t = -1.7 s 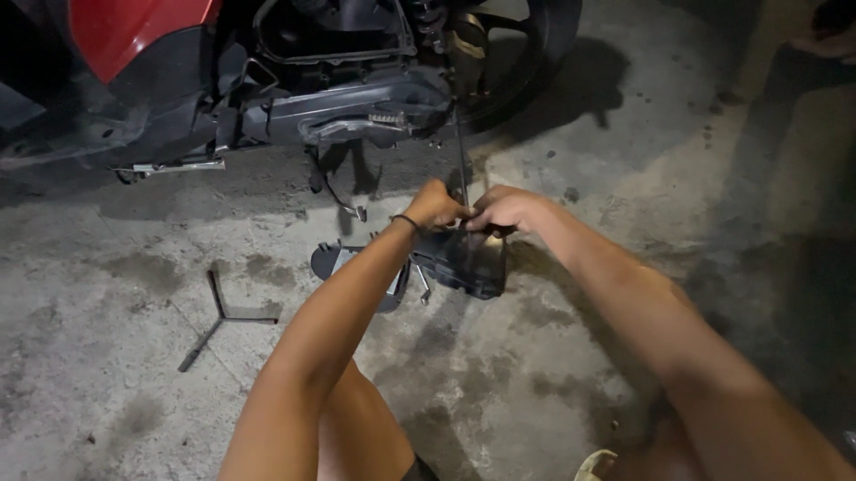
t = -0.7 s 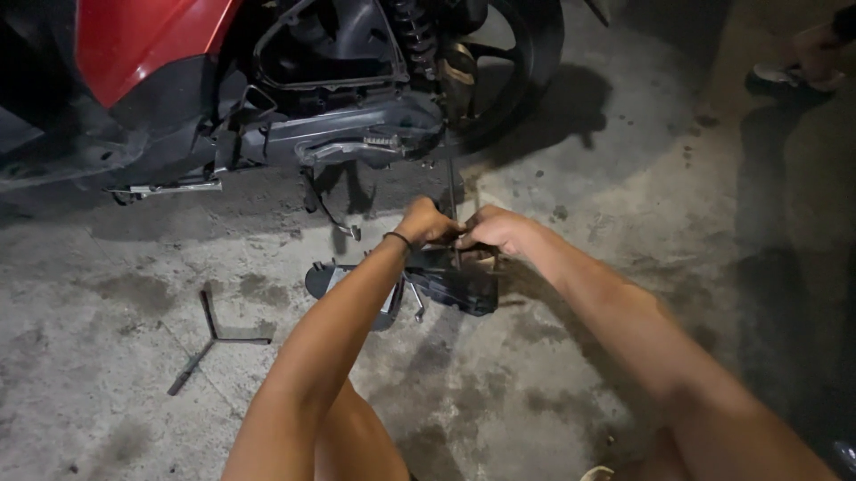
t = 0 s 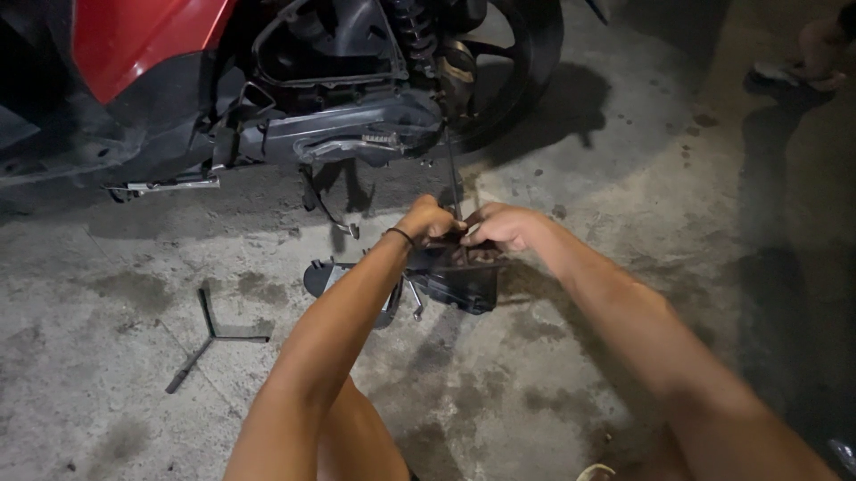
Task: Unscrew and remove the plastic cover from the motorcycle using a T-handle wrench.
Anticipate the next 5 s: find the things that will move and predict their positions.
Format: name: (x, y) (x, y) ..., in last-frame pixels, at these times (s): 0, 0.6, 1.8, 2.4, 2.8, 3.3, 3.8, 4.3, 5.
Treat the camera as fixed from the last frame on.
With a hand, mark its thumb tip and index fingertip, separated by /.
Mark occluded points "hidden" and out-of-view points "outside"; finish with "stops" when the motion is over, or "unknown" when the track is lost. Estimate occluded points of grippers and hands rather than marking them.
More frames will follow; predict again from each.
left hand: (462, 238)/(440, 229) (474, 232)/(446, 226) (480, 228)/(450, 221) (478, 226)/(451, 220) (486, 229)/(462, 218) (468, 222)/(450, 215) (480, 225)/(454, 217) (479, 215)/(455, 211) (491, 219)/(464, 216)

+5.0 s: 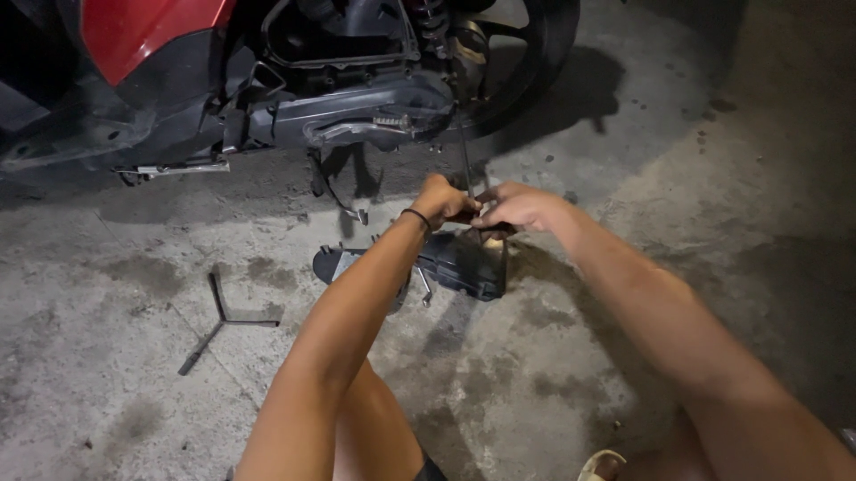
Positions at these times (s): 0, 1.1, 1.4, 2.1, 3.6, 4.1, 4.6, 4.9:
left hand: (499, 208)/(472, 205) (500, 210)/(468, 204) (499, 212)/(474, 203) (485, 211)/(467, 208) (483, 207)/(468, 201) (489, 203)/(469, 203) (477, 202)/(465, 201) (492, 200)/(470, 204)

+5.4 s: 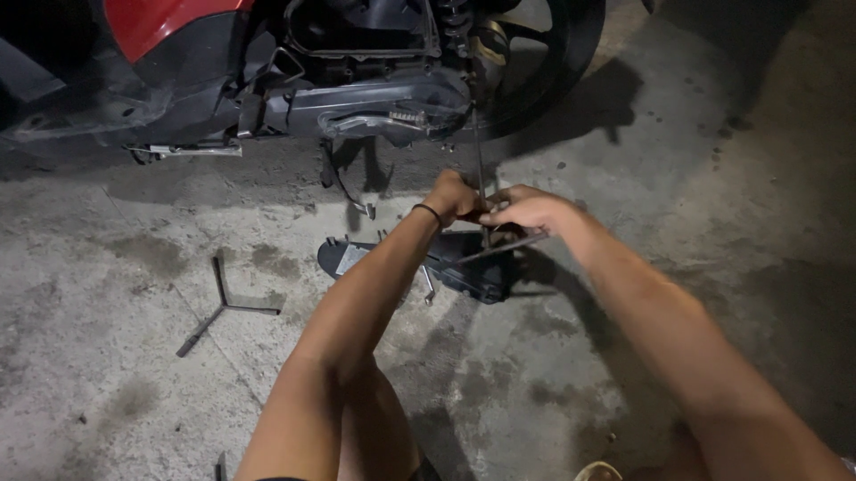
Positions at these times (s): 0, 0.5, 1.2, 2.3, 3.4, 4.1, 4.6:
dark metal T-handle wrench: (480, 179) (482, 178) (484, 178) (486, 188) (427, 220) (403, 215) (406, 217)
left hand: (495, 205)/(487, 196) (503, 213)/(484, 204) (506, 201)/(486, 197) (488, 205)/(471, 202) (424, 248)/(420, 240) (404, 233)/(405, 231) (404, 237)/(403, 230)
right hand: (477, 221)/(491, 209) (481, 221)/(491, 203) (484, 220)/(487, 202) (475, 112)/(478, 118) (450, 173)/(462, 168) (441, 224)/(445, 228) (458, 243)/(461, 251)

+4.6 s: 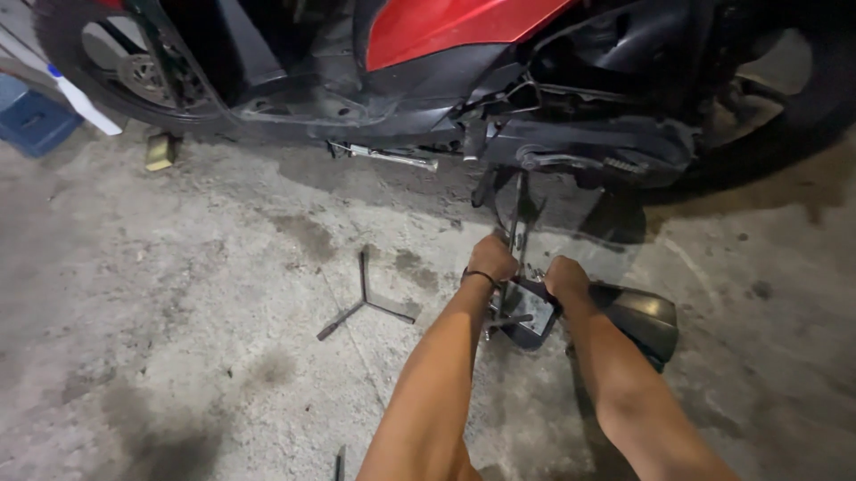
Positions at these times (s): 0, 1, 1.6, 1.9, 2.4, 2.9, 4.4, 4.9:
dark metal T-handle wrench: (512, 237) (479, 200) (477, 204) (477, 201) (473, 198) (469, 200) (432, 225) (448, 217)
left hand: (507, 255)/(505, 248) (484, 225)/(473, 217) (485, 219)/(471, 209) (484, 215)/(472, 208) (476, 212)/(467, 202) (470, 220)/(468, 208) (412, 258)/(412, 268) (435, 252)/(430, 261)
right hand: (553, 273)/(554, 281) (471, 199)/(483, 188) (472, 199)/(484, 185) (472, 194)/(481, 181) (464, 188)/(472, 175) (467, 196)/(478, 192) (426, 274)/(422, 277) (457, 281)/(441, 275)

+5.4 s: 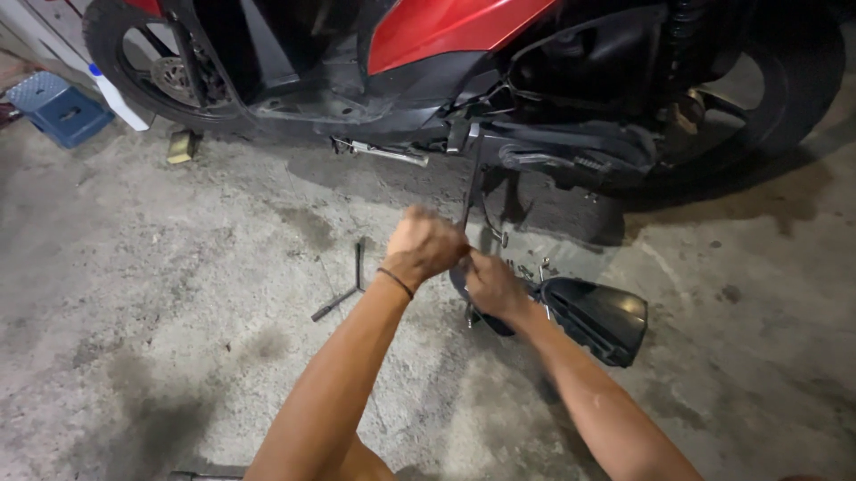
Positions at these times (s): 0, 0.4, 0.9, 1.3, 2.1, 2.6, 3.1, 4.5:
dark metal T-handle wrench: (467, 208) (465, 218) (464, 211) (466, 209) (453, 222) (456, 219) (452, 220) (442, 209)
left hand: (453, 245)/(447, 250) (448, 243)/(437, 264) (449, 239)/(449, 269) (444, 238)/(457, 246) (433, 241)/(402, 246) (455, 244)/(435, 241) (446, 248)/(398, 220) (430, 246)/(443, 230)
right hand: (473, 274)/(465, 279) (462, 274)/(475, 276) (491, 200)/(487, 218) (455, 210)/(462, 216) (450, 220)/(451, 213) (452, 215)/(452, 213) (452, 221)/(450, 213) (446, 210)/(446, 205)

